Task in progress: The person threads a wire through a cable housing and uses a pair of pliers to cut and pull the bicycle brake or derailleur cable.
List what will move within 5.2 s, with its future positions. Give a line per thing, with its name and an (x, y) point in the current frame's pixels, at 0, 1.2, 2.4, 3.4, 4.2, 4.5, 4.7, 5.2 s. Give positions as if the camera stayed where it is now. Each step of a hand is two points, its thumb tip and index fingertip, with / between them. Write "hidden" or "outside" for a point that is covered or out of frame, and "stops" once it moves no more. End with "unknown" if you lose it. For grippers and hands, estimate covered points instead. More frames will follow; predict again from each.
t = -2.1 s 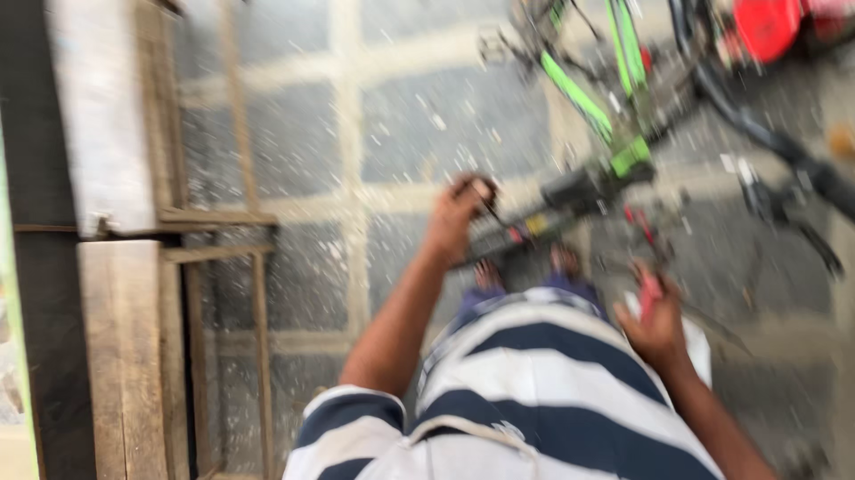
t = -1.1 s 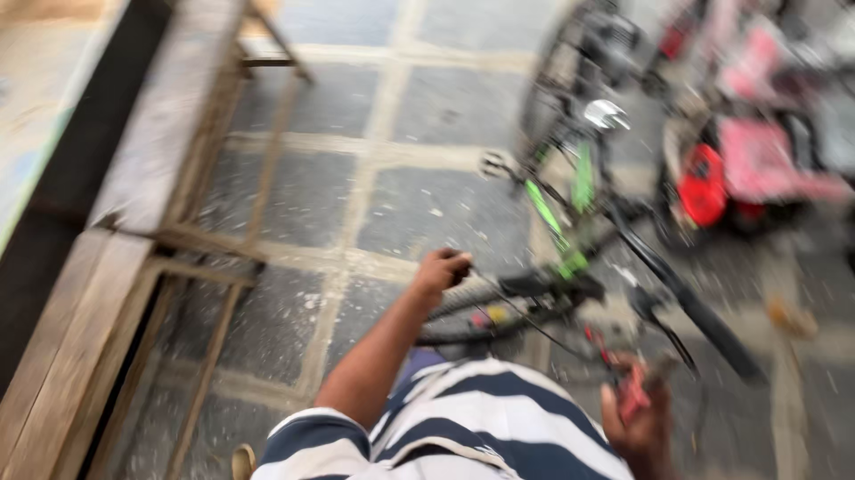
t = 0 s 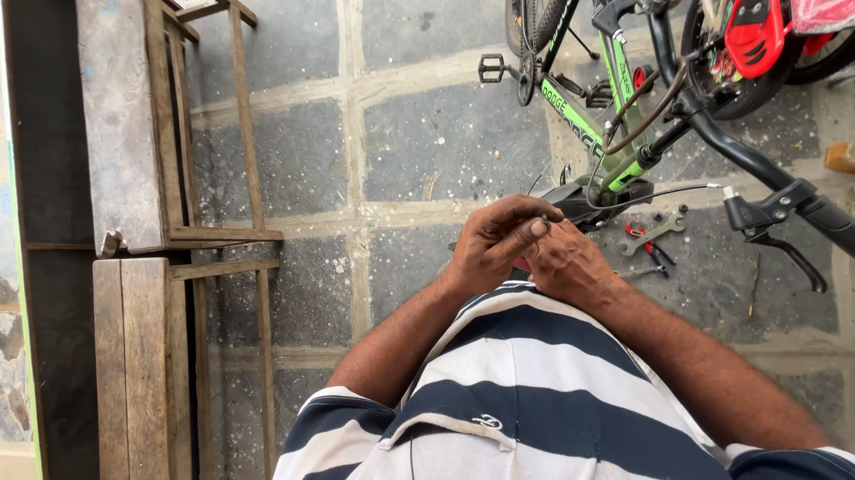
red-handled pliers: (521, 264) (500, 270) (505, 276) (619, 203) (707, 232) (713, 222) (680, 212) (804, 134)
black cable housing: (545, 220) (515, 221) (479, 204) (496, 197) (550, 229) (527, 231) (545, 216) (550, 189)
left hand: (541, 226)/(554, 217) (510, 211)/(520, 205) (476, 191)/(487, 178) (534, 237)/(542, 228) (544, 237)/(551, 227) (542, 237)/(551, 228) (546, 230)/(561, 223) (559, 195)/(573, 189)
right hand: (521, 258)/(523, 241) (503, 268)/(514, 248) (524, 280)/(516, 252) (569, 243)/(592, 200) (633, 258)/(666, 217) (641, 258)/(665, 209) (620, 252)/(640, 204) (759, 181)/(844, 125)

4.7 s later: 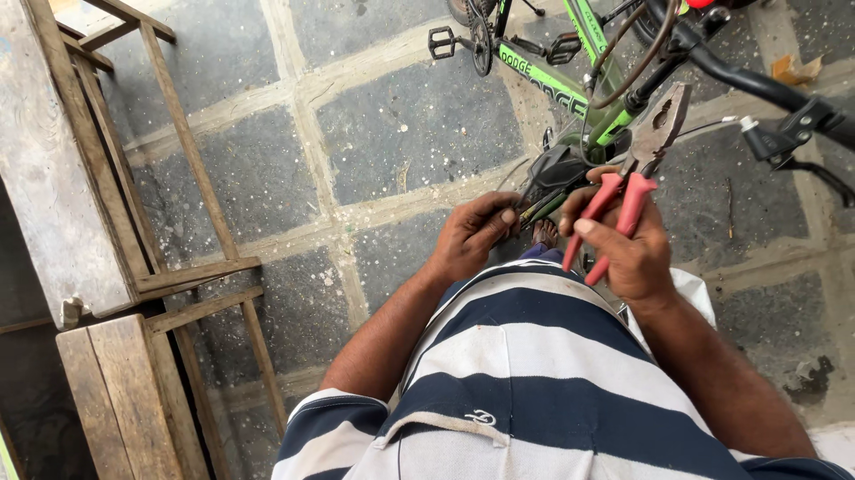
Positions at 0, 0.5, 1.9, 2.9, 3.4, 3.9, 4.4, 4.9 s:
red-handled pliers: (632, 177) (741, 72) outside stops
black cable housing: (508, 203) (506, 175) (513, 162) (519, 154) (532, 156) (522, 151) (476, 112) (465, 130)
thin silver brake wire: hidden hidden (595, 56) (596, 76) (588, 88) (586, 87) (587, 96) (587, 96)
left hand: (511, 216)/(524, 206) (517, 180)/(529, 171) (549, 154)/(553, 154) (545, 145)/(547, 134) (555, 148)/(556, 137) (539, 141)/(544, 133) (468, 114)/(474, 101) (471, 130)/(473, 114)
right hand: (585, 226)/(594, 175) (700, 131)/(766, 64) (581, 146)/(581, 121) (629, 97)/(644, 50) (576, 114)/(589, 107) (564, 120)/(575, 110) (518, 189)/(497, 185) (505, 175)/(500, 183)

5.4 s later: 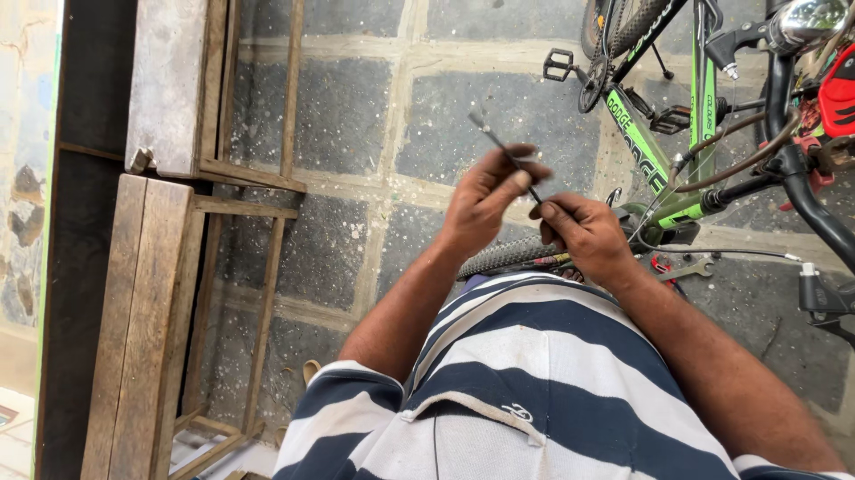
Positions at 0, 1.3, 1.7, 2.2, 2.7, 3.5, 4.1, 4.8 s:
black cable housing: (521, 173) (516, 216) (495, 179) (498, 188) (488, 200) (494, 227) (489, 226) (484, 228)
thin silver brake wire: (657, 200) (657, 200) (657, 200) (657, 200) (657, 200) (743, 158) (699, 153) (698, 163)
left hand: (519, 175)/(529, 151) (521, 198)/(522, 186) (474, 163)/(480, 146) (465, 169)/(482, 172) (440, 172)/(457, 177) (502, 234)/(501, 221) (547, 232)/(549, 217) (559, 240)/(561, 223)
right hand: (544, 209)/(532, 216) (517, 212)/(510, 230) (541, 232)/(531, 229) (538, 233)/(528, 228) (543, 245)/(534, 237) (582, 216)/(580, 203) (574, 227)/(573, 216) (580, 235)/(576, 223)

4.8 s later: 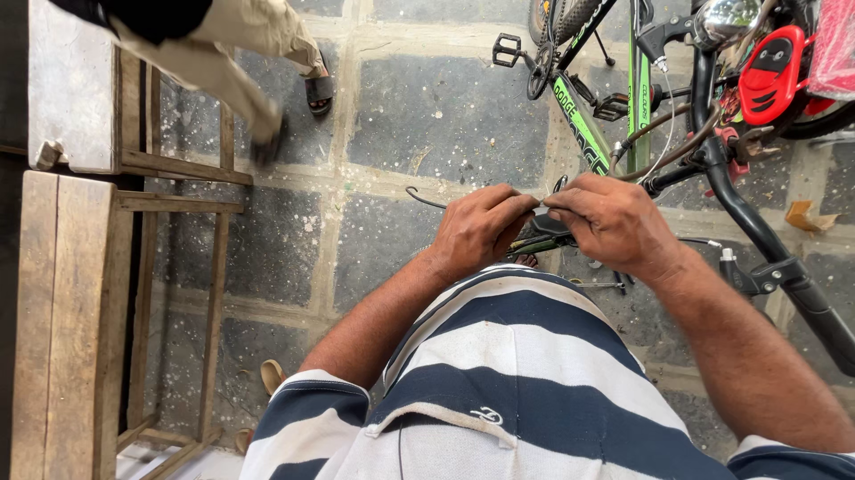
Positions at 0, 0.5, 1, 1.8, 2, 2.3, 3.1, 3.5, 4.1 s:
black cable housing: (457, 209) (461, 216) (471, 210) (495, 217) (500, 219) (491, 214) (484, 223) (478, 229) (486, 232)
thin silver brake wire: (669, 133) (674, 132) (657, 142) (672, 128) (672, 129) (680, 132) (685, 134) (676, 130) (691, 138)
left hand: (531, 219)/(534, 202) (533, 226)/(537, 213) (542, 254)/(550, 242) (531, 215)/(535, 207) (534, 212)/(538, 205) (525, 208)/(529, 199) (518, 223)/(524, 209) (513, 221)/(523, 209) (523, 214)/(523, 204)
right hand: (552, 213)/(549, 201) (557, 216)/(555, 204) (559, 241)/(555, 236) (547, 205)/(557, 204) (547, 197)/(558, 202) (553, 203)/(562, 182) (548, 207)/(550, 203) (543, 213)/(544, 206) (534, 208)/(545, 206)

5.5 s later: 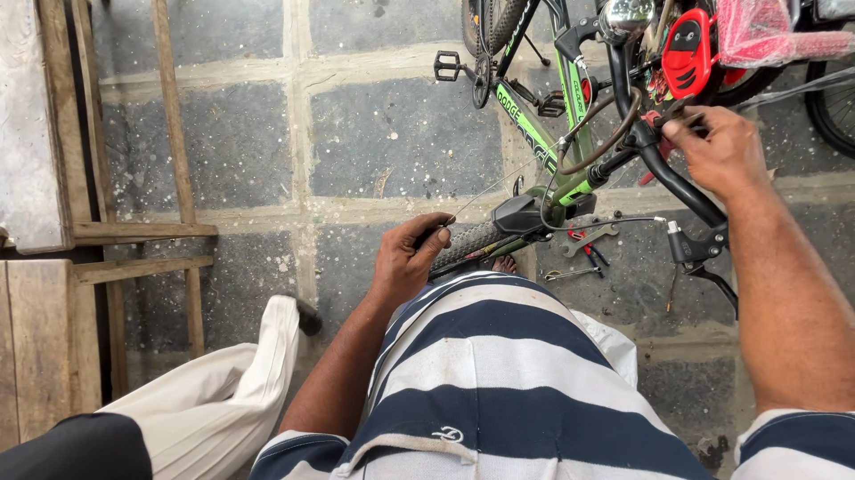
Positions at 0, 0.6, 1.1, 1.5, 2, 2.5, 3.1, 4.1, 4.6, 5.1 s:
red-handled pliers: (663, 131) (809, 205) (675, 241) (553, 270) (522, 261) (517, 259) (532, 263) (536, 257) (546, 252) (537, 252)
black cable housing: (430, 232) (429, 234) (435, 232) (447, 231) (444, 236) (442, 229) (453, 213) (445, 218) stops
thin silver brake wire: (541, 153) (547, 158) (567, 149) (574, 157) (565, 163) (573, 161) (603, 168) (615, 151) stops
left hand: (446, 232)/(451, 220) (451, 233)/(454, 221) (460, 231)/(466, 220) (483, 224)/(489, 213) (486, 224)/(490, 218) (487, 214)/(487, 208) (505, 216)/(503, 208) (512, 214)/(514, 203) (510, 209)/(511, 198) (507, 213)/(507, 203)
right hand: (666, 128)/(684, 113) (786, 170)/(819, 135) (641, 276)/(676, 211) (536, 294)/(547, 275) (511, 282)/(515, 272) (502, 299)/(510, 275) (528, 306)/(530, 271) (520, 291)/(536, 251) (531, 281)/(543, 241) (524, 283)/(536, 243)

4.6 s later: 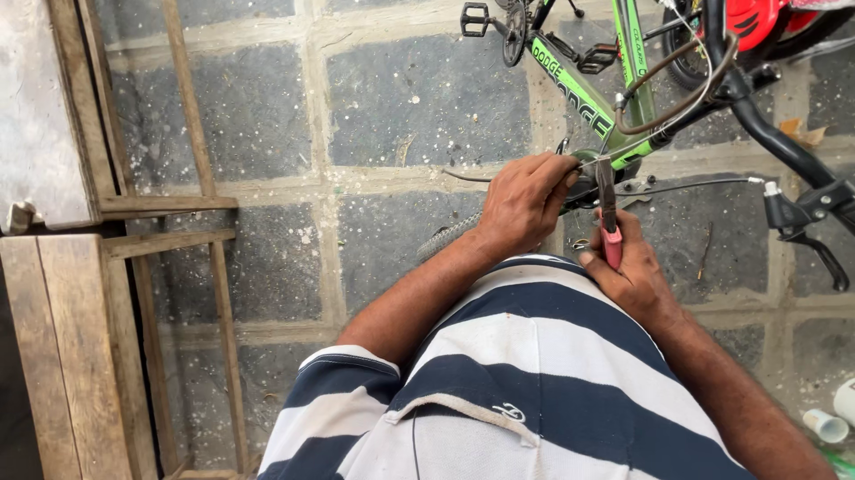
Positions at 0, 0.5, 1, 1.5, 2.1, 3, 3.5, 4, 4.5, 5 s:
red-handled pliers: (609, 224) (599, 224) (606, 227) (600, 227) (594, 232) (598, 237) (604, 235) (609, 237) (615, 239) (629, 222)
black cable housing: (497, 180) (497, 184) (518, 168) (507, 185) (482, 187) (515, 184) (516, 179) (529, 176) (537, 175) (581, 176)
thin silver brake wire: (688, 104) (686, 108) (688, 111) (676, 112) (669, 101) (666, 110) (679, 115) (682, 122) (694, 125) (717, 121)
left hand: (572, 178)/(573, 167) (568, 182)/(567, 172) (578, 180)/(578, 169) (573, 188)/(575, 174) (556, 189)/(555, 176) (573, 188)/(574, 174) (580, 186)/(581, 170) (591, 187)/(597, 169) (600, 187)/(606, 171) (604, 183)/(609, 164)
right hand: (586, 255)/(597, 213) (578, 257)/(590, 215) (594, 268)/(596, 235) (590, 263)/(599, 229) (594, 275)/(595, 244) (594, 273)/(602, 241) (597, 278)/(602, 245) (600, 283)/(605, 248) (606, 284)/(613, 248) (611, 269)/(620, 229)

